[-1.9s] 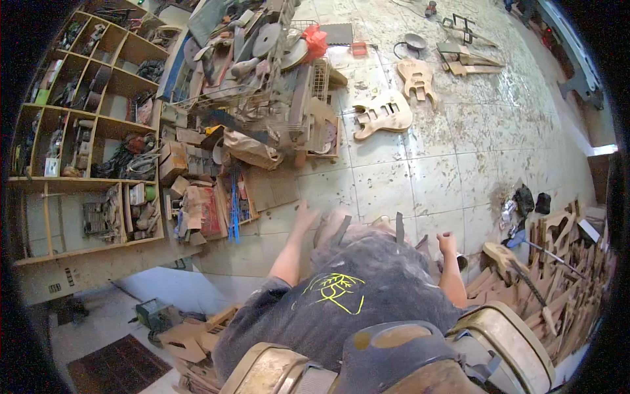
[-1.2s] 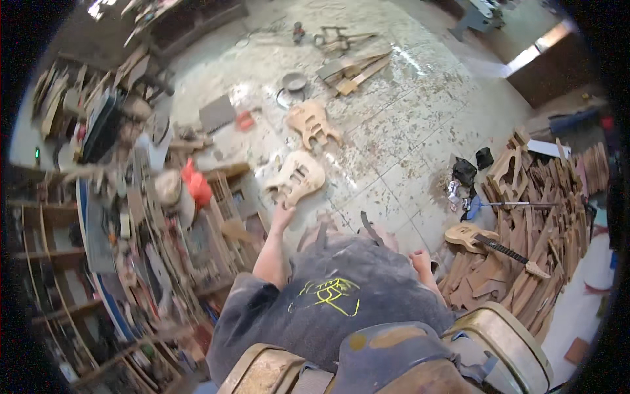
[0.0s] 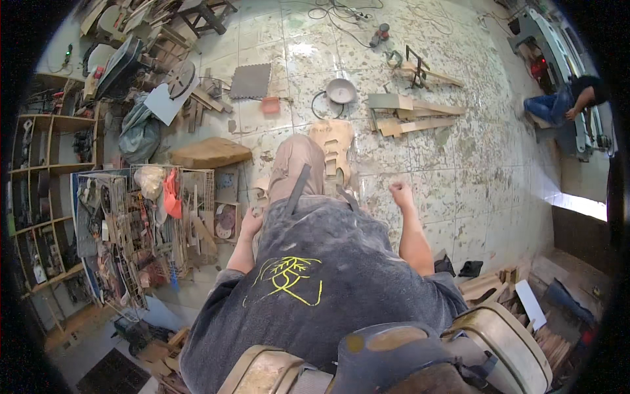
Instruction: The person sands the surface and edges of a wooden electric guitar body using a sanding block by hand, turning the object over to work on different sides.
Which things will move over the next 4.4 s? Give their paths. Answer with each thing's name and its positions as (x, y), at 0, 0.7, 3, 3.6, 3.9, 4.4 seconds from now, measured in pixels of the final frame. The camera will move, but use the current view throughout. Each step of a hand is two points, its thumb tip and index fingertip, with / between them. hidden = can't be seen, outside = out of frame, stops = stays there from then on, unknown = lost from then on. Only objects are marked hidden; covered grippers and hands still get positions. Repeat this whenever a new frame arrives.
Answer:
left hand: (265, 212)/(252, 205) (259, 66)/(252, 58) (228, 14)/(224, 22) outside outside outside
right hand: (388, 186)/(393, 185) (367, 153)/(374, 159) outside outside outside outside

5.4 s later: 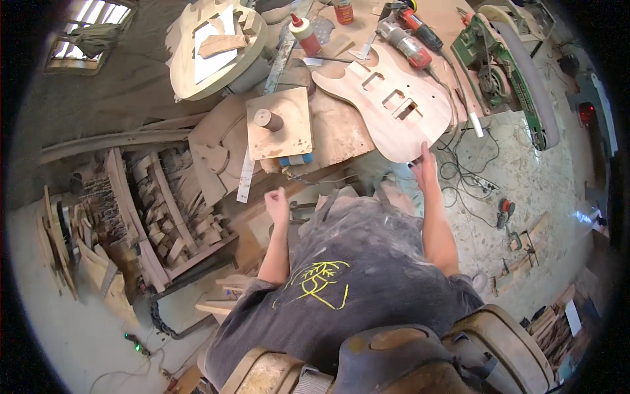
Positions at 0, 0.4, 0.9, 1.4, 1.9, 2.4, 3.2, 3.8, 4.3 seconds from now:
pale wooden electric guitar body: (392, 101) (404, 106) (412, 132) (392, 118) (389, 117) (391, 118) (398, 112) stops
left hand: (277, 186)/(275, 192) (322, 185)/(315, 177) (359, 165)/(356, 129) (366, 168)/(346, 143) (359, 177)/(341, 153) (355, 169)/(347, 168) (360, 159)/(356, 161) (331, 173)/(334, 181) (312, 195)/(310, 199)
right hand: (423, 143)/(420, 148) (440, 137)/(434, 140) (451, 143)/(446, 143) (434, 109)/(440, 107) (438, 179)/(445, 176) (440, 217)/(446, 216) (404, 267)/(405, 268) (412, 249)/(415, 250) (412, 246)/(415, 247)

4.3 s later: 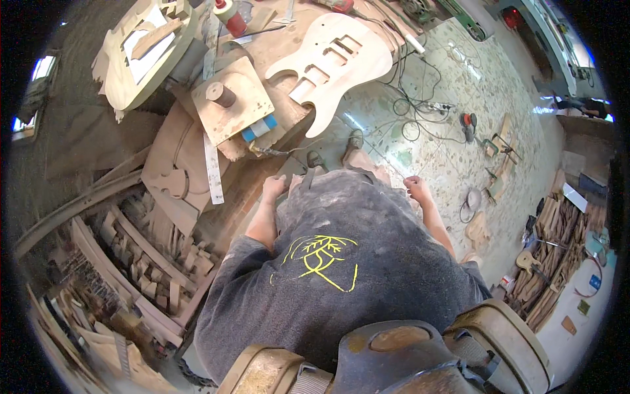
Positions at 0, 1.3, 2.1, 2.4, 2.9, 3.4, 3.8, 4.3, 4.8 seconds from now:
pale wooden electric guitar body: (334, 61) (334, 61) (332, 61) (332, 61) (331, 61) (333, 59) (317, 59) (312, 56) (331, 61)
gray sanding block: hidden hidden hidden hidden hidden hidden (514, 298) (514, 298) (515, 254)
left hand: (285, 174)/(284, 181) (286, 171)/(285, 178) (304, 125)/(307, 136) (312, 121)/(311, 134) (306, 122)/(308, 131) (322, 102)/(311, 90) (329, 67)/(314, 54) (335, 68)/(321, 50) (330, 89)/(322, 71)
right hand: (402, 179)/(405, 181) (396, 185)/(398, 187) (394, 186)/(397, 188) (395, 186)/(398, 190) (397, 184)/(400, 185) (392, 185)/(395, 186) (406, 179)/(404, 181) (414, 282)/(412, 279) (433, 256)/(428, 255)

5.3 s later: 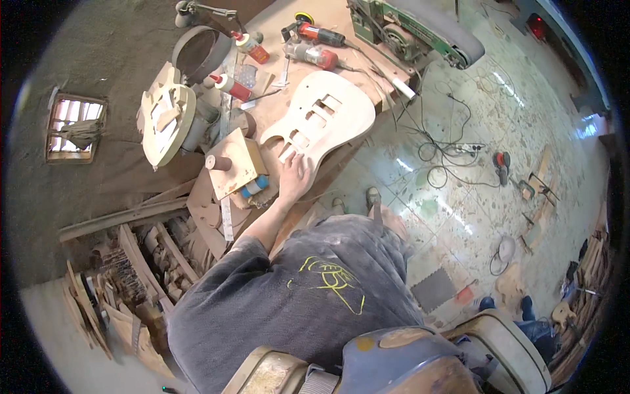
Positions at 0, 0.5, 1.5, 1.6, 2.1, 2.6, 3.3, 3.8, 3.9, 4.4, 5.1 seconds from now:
pale wooden electric guitar body: (319, 120) (319, 120) (319, 120) (319, 120) (319, 120) (319, 120) (319, 120) (319, 120) (319, 120) (327, 123) (332, 119)
gray sanding block: (449, 294) (445, 231) (290, 104) (290, 99) (319, 111) (346, 117) (364, 152) (362, 143) (364, 136) (345, 119) (365, 81)
reddish-brown sandpaper piece: (244, 123) (244, 123) (244, 123) (249, 117) (297, 97) (338, 103) (374, 141) (370, 144) (373, 144) (359, 135) (363, 76)
left hand: (308, 170)/(301, 154) (334, 171)/(327, 157) (269, 111)/(260, 109) (269, 108)/(262, 104) (302, 118)/(306, 98) (323, 111)/(318, 95) (353, 153)/(353, 151) (356, 150)/(350, 139) (350, 138)/(340, 130) (327, 108)/(303, 97) (327, 108)/(305, 95)
right hand: (441, 291)/(441, 292) (445, 238)/(453, 235) (365, 140)/(370, 134) (366, 140)/(371, 130) (354, 110)/(345, 107) (358, 114)/(345, 104) (366, 165)/(370, 143) (362, 159)/(369, 145) (368, 158)/(377, 143) (372, 146)/(365, 133) (373, 100)/(367, 81)

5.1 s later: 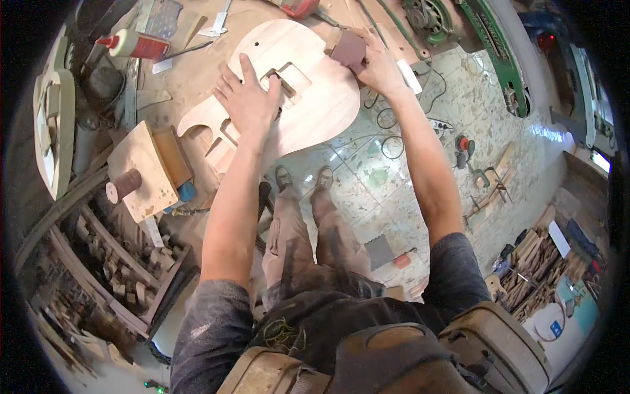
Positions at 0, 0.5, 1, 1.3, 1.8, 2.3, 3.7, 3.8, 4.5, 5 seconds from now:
pale wooden electric guitar body: (278, 96) (270, 98) (265, 99) (269, 98) (265, 99) (271, 97) (270, 92) (269, 96) (271, 92) (264, 97)
gray sanding block: (343, 47) (338, 71) (330, 139) (345, 76) (335, 137) (349, 112) (356, 113) (358, 87) (361, 95) (319, 129)
reddish-brown sandpaper piece: (350, 50) (347, 76) (340, 146) (356, 82) (346, 144) (360, 120) (367, 121) (367, 94) (372, 102) (328, 134)
right hand: (346, 76)/(346, 47) (337, 101)/(341, 64) (333, 134)/(336, 97) (340, 101)/(349, 69) (335, 131)/(343, 100) (345, 120)/(355, 85) (349, 115)/(365, 89) (345, 109)/(362, 86) (351, 114)/(363, 89) (328, 138)/(323, 101)

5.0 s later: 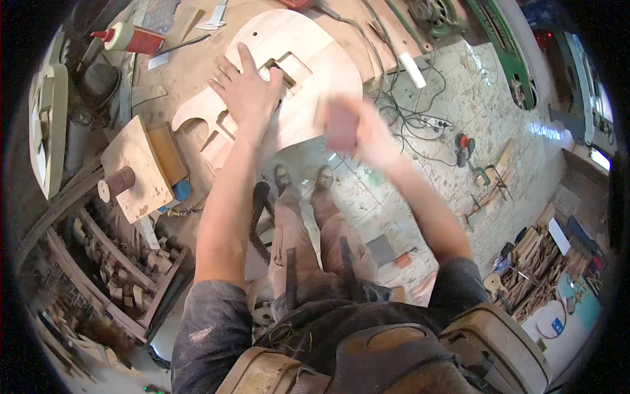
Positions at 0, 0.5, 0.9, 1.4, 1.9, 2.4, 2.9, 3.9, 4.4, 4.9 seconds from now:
pale wooden electric guitar body: (276, 87) (279, 85) (277, 85) (289, 81) (273, 87) (279, 84) (288, 80) (287, 80) (271, 86) (281, 83)
gray sanding block: (333, 121) (331, 125) (332, 124) (363, 37) (332, 93) (330, 113) (368, 51) (375, 68) (353, 105) (373, 84)
reddish-brown sandpaper piece: (342, 127) (339, 131) (340, 130) (372, 40) (341, 97) (338, 118) (376, 52) (385, 74) (363, 114) (382, 91)
left hand: (275, 67)/(239, 43) (279, 66)/(244, 43) stops
right hand: (341, 131)/(338, 92) (342, 127)/(336, 91) (341, 130)/(336, 88) (358, 74)/(364, 38) (337, 113)/(345, 74) (335, 116)/(341, 77) (357, 74)/(373, 47) (362, 91)/(381, 55) (349, 117)/(368, 86) (357, 96)/(380, 68)

